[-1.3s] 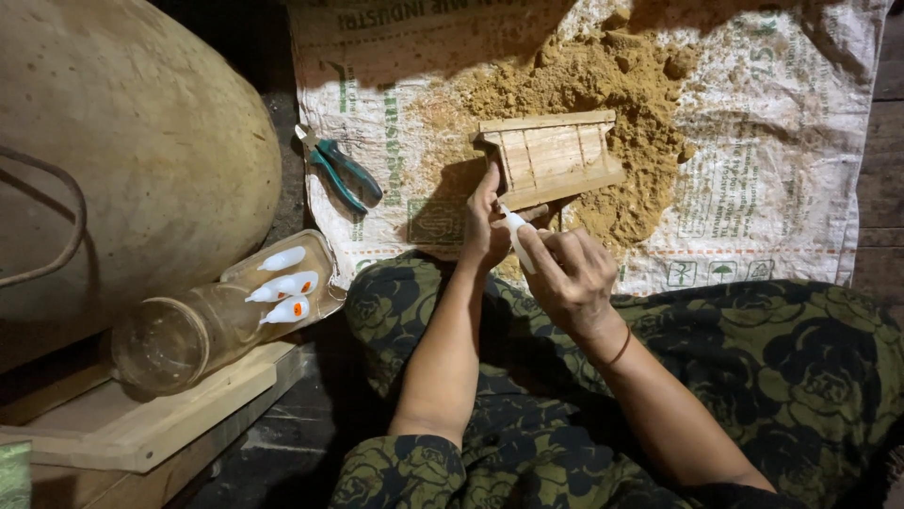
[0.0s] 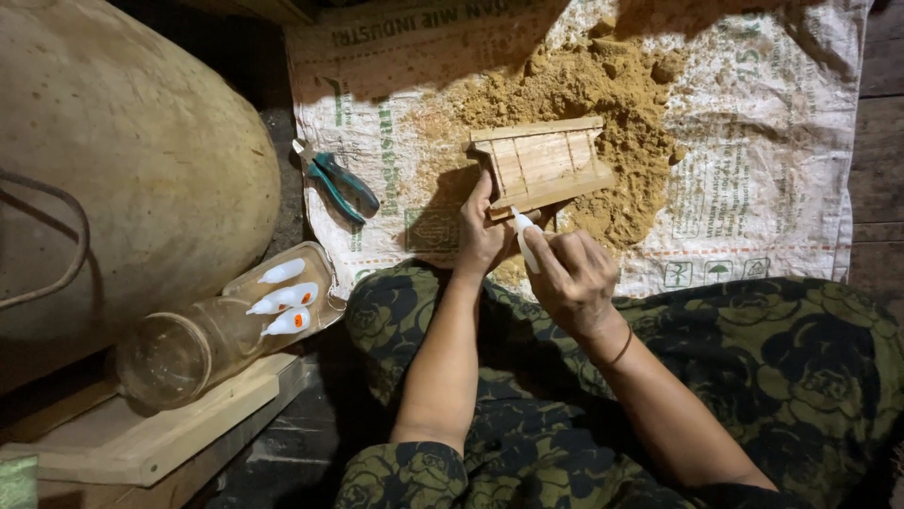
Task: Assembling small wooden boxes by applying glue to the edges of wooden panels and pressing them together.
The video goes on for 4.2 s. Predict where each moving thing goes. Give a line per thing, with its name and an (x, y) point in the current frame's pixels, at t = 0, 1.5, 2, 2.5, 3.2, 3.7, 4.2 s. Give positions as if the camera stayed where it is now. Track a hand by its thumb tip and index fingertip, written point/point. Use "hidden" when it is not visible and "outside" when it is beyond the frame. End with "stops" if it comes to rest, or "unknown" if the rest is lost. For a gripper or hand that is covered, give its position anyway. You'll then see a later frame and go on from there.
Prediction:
small white glue bottle: (528, 239) (561, 233) (569, 229) (580, 227) (599, 222) (614, 216) (637, 210)
left hand: (514, 221)/(485, 175) (536, 217)/(512, 177) (533, 218)/(507, 174) (526, 220)/(501, 174) (532, 222)/(507, 176) (518, 226)/(494, 180) (521, 227)/(499, 186)
right hand: (541, 240)/(530, 240) (565, 236)/(562, 229) (573, 232)/(570, 225) (587, 231)/(581, 222) (605, 224)/(598, 215) (621, 218)/(615, 209) (638, 209)/(640, 204)

